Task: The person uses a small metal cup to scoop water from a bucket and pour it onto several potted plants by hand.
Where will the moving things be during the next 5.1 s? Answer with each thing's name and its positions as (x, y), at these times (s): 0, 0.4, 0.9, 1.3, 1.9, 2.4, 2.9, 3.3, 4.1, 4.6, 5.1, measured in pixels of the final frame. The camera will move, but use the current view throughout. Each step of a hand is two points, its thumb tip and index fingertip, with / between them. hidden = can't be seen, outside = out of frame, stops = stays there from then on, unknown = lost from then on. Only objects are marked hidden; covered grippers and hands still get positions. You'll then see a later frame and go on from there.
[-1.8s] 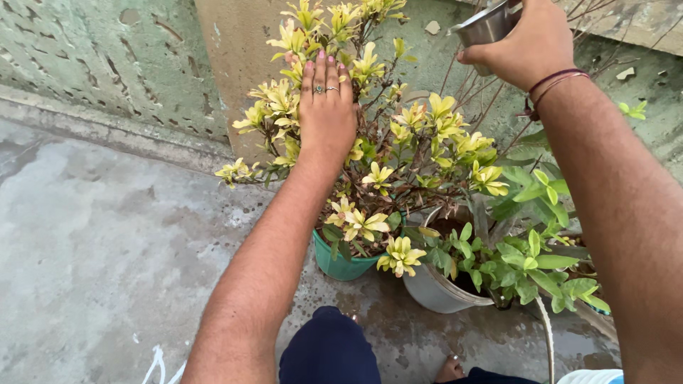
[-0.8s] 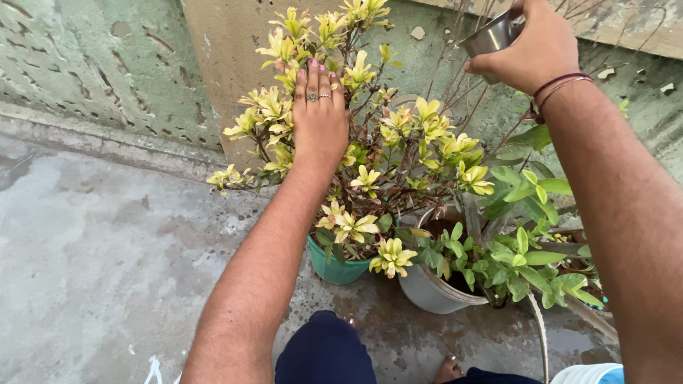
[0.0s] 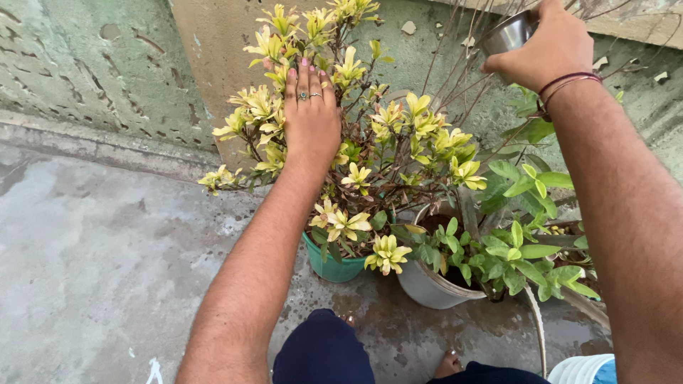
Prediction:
small steel cup: (509, 35) (506, 36) (467, 36) (456, 42) (446, 45) (432, 49) (412, 54) (399, 62) (435, 72) outside outside
left hand: (338, 107)/(321, 72) (337, 106)/(319, 70) (340, 108)/(322, 73) (341, 107)/(323, 74) (340, 109)/(330, 76) (340, 110)/(330, 74) (340, 109)/(331, 75) (342, 111)/(334, 76) (384, 126)/(384, 89) (559, 275)/(574, 229) outside
right hand: (488, 69)/(535, 16) (488, 68)/(535, 18) (450, 70)/(488, 14) (444, 76)/(478, 20) (436, 79)/(467, 26) (424, 81)/(452, 26) (408, 87)/(433, 31) (397, 96)/(414, 39) (421, 108)/(456, 34) (671, 220)/outside outside

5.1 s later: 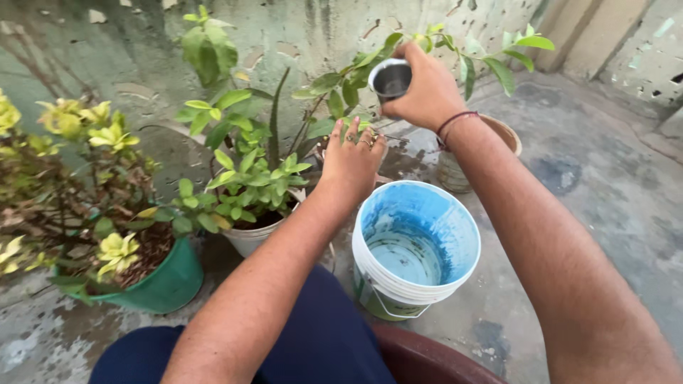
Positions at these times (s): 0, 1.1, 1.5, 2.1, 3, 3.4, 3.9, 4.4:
small steel cup: (391, 81) hidden hidden hidden (417, 255) (416, 250) (416, 251) (413, 262)
left hand: (373, 170)/(379, 133) (417, 227)/(418, 200) (403, 235)/(411, 212) stops
right hand: (383, 109)/(397, 57) (420, 240)/(427, 235) (413, 246)/(429, 228) (407, 253)/(423, 240) (409, 264)/(426, 245) (410, 260)/(423, 238) (412, 262)/(423, 240) (413, 270)/(418, 258)

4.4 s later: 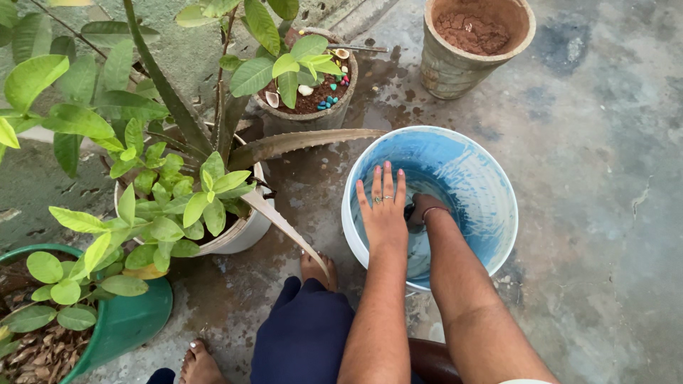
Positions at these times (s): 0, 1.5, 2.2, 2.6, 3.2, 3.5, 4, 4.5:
small steel cup: (410, 212) (410, 174) (406, 175) (404, 171) (411, 175) (414, 186) stops
right hand: (411, 225)/(414, 203) (399, 175)/(407, 166) (418, 158)/(413, 178) (420, 162)/(419, 174) (407, 181)/(407, 181) (403, 196)/(404, 186) (399, 198)/(404, 184) (396, 198)/(402, 183)

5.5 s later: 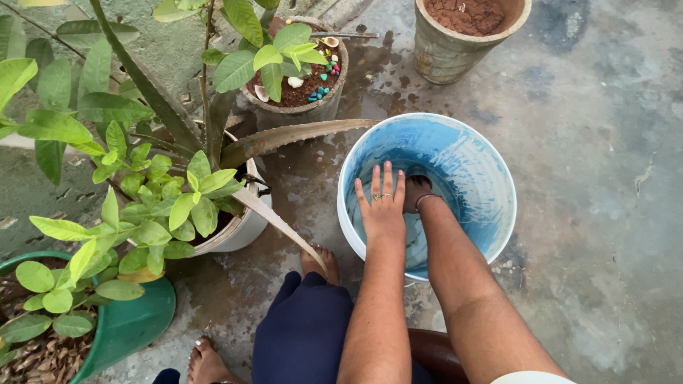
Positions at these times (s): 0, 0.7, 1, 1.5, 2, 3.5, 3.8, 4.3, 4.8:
small steel cup: (416, 176) (418, 176) (419, 178) (411, 212) (415, 221) hidden hidden hidden hidden
right hand: (396, 208)/(400, 179) (397, 212)/(404, 178) (398, 213)/(407, 182) (401, 212)/(410, 190) (406, 212)/(413, 199) (400, 176)/(417, 171) (405, 188)/(409, 185) (402, 198)/(406, 192) (404, 206)/(401, 196)

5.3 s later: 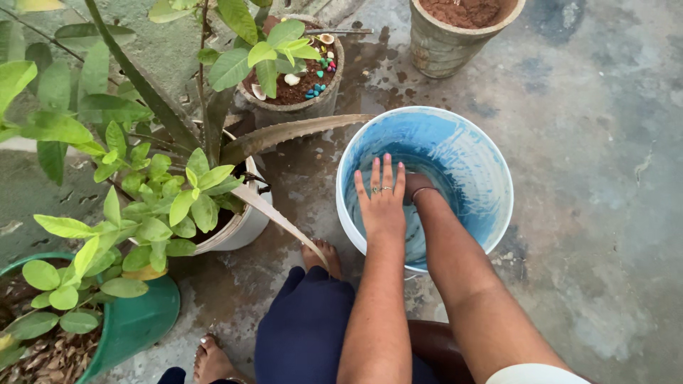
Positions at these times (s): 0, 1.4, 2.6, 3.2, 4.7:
small steel cup: hidden (432, 160) (424, 162) (430, 165) outside
left hand: (390, 200)/(400, 163) (390, 209)/(384, 164) (405, 228)/(398, 170) (393, 218)/(398, 172) outside
right hand: (401, 193)/(403, 189) (421, 178)/(440, 173) (408, 181)/(430, 141) (407, 181)/(438, 148) outside

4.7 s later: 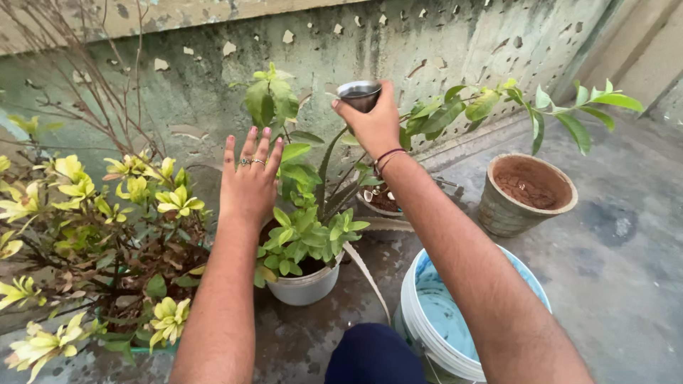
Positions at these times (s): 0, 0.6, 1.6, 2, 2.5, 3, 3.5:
small steel cup: (360, 97) (344, 102) (316, 119) (322, 128) (321, 133) (313, 138) (309, 144)
left hand: (276, 181)/(279, 139) (264, 187)/(254, 154) (237, 180)/(241, 175) (268, 204)/(257, 176) (287, 190)/(277, 161) (294, 202)/(282, 170) (287, 207)/(276, 177)
right hand: (336, 104)/(369, 87) (327, 115)/(363, 87) (300, 134)/(330, 105) (307, 144)/(336, 114) (307, 150)/(333, 119) (300, 155)/(327, 124) (297, 161)/(322, 128)

